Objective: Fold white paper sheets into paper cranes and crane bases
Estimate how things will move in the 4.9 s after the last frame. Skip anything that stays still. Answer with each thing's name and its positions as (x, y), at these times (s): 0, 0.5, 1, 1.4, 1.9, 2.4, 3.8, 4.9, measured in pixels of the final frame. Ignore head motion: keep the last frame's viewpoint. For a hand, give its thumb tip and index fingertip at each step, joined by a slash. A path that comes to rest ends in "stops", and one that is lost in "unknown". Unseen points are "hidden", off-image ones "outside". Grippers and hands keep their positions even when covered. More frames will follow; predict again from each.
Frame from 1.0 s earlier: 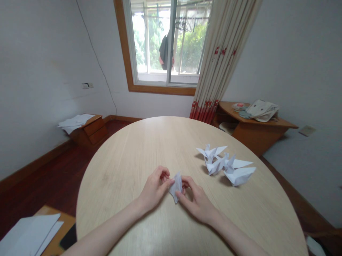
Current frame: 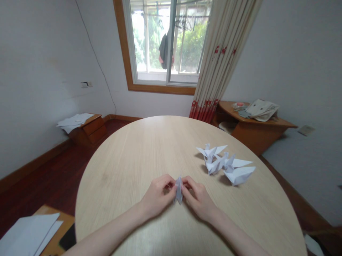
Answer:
white paper crane: (179, 190) (178, 187) (176, 182) (175, 184) (176, 188) (180, 189) (175, 170) (175, 174)
left hand: (178, 184)/(178, 191) (176, 181)/(174, 191) (169, 174)/(168, 183) (167, 177)/(160, 180) (170, 177)/(163, 179) (172, 182)/(165, 188) (158, 162)/(158, 168) (160, 167)/(159, 177)
right hand: (180, 185)/(177, 190) (182, 180)/(181, 189) (185, 178)/(184, 181) (188, 183)/(183, 183) (186, 182)/(180, 184) (186, 179)/(181, 183) (189, 169)/(189, 175) (189, 169)/(190, 174)

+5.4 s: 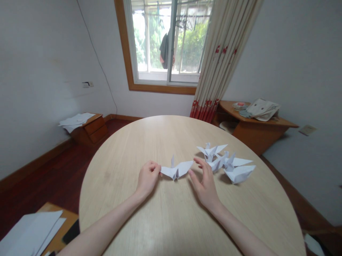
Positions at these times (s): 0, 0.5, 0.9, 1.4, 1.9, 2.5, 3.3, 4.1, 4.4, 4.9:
white paper crane: (175, 171) (179, 172) (180, 176) (180, 177) (177, 181) (179, 183) (181, 184) (182, 188) (182, 186) (180, 177)
left hand: (160, 166)/(160, 176) (167, 172)/(166, 185) (166, 169)/(165, 185) (170, 178)/(176, 169) (169, 175)/(172, 175) (171, 181)/(176, 184) (180, 188)/(177, 184) (181, 185)/(179, 184) (179, 182)/(177, 184) (175, 181)/(175, 177)
right hand: (192, 170)/(193, 160) (184, 178)/(184, 174) (189, 172)/(188, 174) (190, 172)/(187, 174) (190, 174)/(191, 161) (191, 182)/(181, 179) (190, 183)/(184, 187) (189, 180)/(185, 175) (192, 179)/(184, 170) (189, 174)/(189, 175)

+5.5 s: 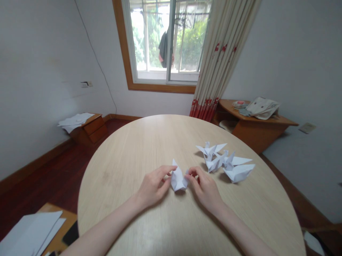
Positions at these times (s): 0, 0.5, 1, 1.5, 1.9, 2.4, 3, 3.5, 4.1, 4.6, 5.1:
white paper crane: (178, 178) (179, 179) (180, 180) (179, 180) (179, 178) (178, 176) (177, 177) (179, 175) (180, 182) (182, 178) (208, 172)
left hand: (169, 179)/(177, 170) (170, 181)/(178, 173) (170, 180)/(177, 176) (169, 178)/(172, 178) (171, 181)/(173, 179) (173, 177)/(174, 178) (172, 176)/(173, 179) (169, 173)/(173, 169) (172, 182)/(172, 187) (169, 178)/(173, 174) (182, 171)/(178, 169)
right hand: (189, 174)/(189, 177) (189, 174)/(188, 178) (189, 175)/(189, 178) (188, 175)/(188, 178) (188, 174)/(188, 179) (188, 176)/(187, 180) (188, 177)/(185, 181) (188, 177)/(186, 180) (195, 169)/(192, 164) (195, 171)/(194, 168) (238, 162)/(234, 159)

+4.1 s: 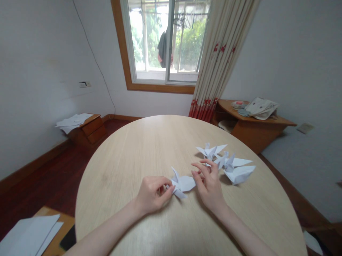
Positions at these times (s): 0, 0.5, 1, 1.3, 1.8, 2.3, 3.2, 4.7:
white paper crane: (180, 185) (182, 181) (209, 175) (227, 188) (228, 194) (229, 191) (234, 189) (234, 189)
left hand: (172, 185)/(172, 190) (169, 181)/(174, 176) (182, 174)/(178, 172) (200, 181)/(197, 180) (204, 188)/(206, 188) (205, 182)/(207, 181) (189, 176)/(188, 172) (163, 229)/(168, 203)
right hand: (196, 171)/(192, 166) (196, 174)/(194, 170) (239, 165)/(235, 161) (254, 177)/(257, 177) (250, 183)/(254, 185) (250, 181)/(254, 185) (271, 186)/(266, 181) (184, 231)/(183, 204)

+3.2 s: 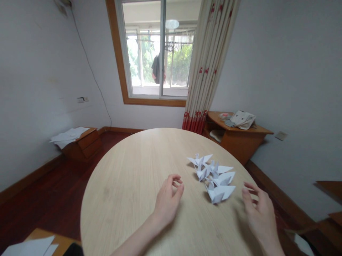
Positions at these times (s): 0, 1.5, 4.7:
white paper crane: (219, 193) (219, 193) (182, 212)
left hand: (181, 183)/(181, 181) (162, 236)/(165, 211) (174, 221)/(169, 202)
right hand: (243, 187)/(243, 184) (181, 236)/(179, 211) (187, 215)/(188, 210)

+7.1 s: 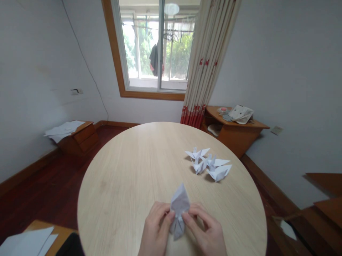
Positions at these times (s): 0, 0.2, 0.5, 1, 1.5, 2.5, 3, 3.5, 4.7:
white paper crane: (180, 210) (181, 212) (181, 211) (179, 232) (169, 233) (180, 228) (181, 227) (179, 229) (173, 229)
left hand: (174, 210)/(179, 216) (176, 212)/(178, 216) (172, 217)/(177, 215) (172, 220)/(179, 216) (166, 221)/(176, 214) (171, 229)/(169, 216) (167, 224)/(173, 231) (170, 227)/(168, 217) (167, 204)/(169, 214)
right hand: (182, 212)/(183, 222) (182, 212)/(184, 222) (183, 214)/(182, 218) (189, 220)/(187, 212) (181, 233)/(171, 211) (186, 213)/(181, 208) (189, 218)/(187, 218) (188, 228)/(183, 231) (177, 223)/(172, 210)

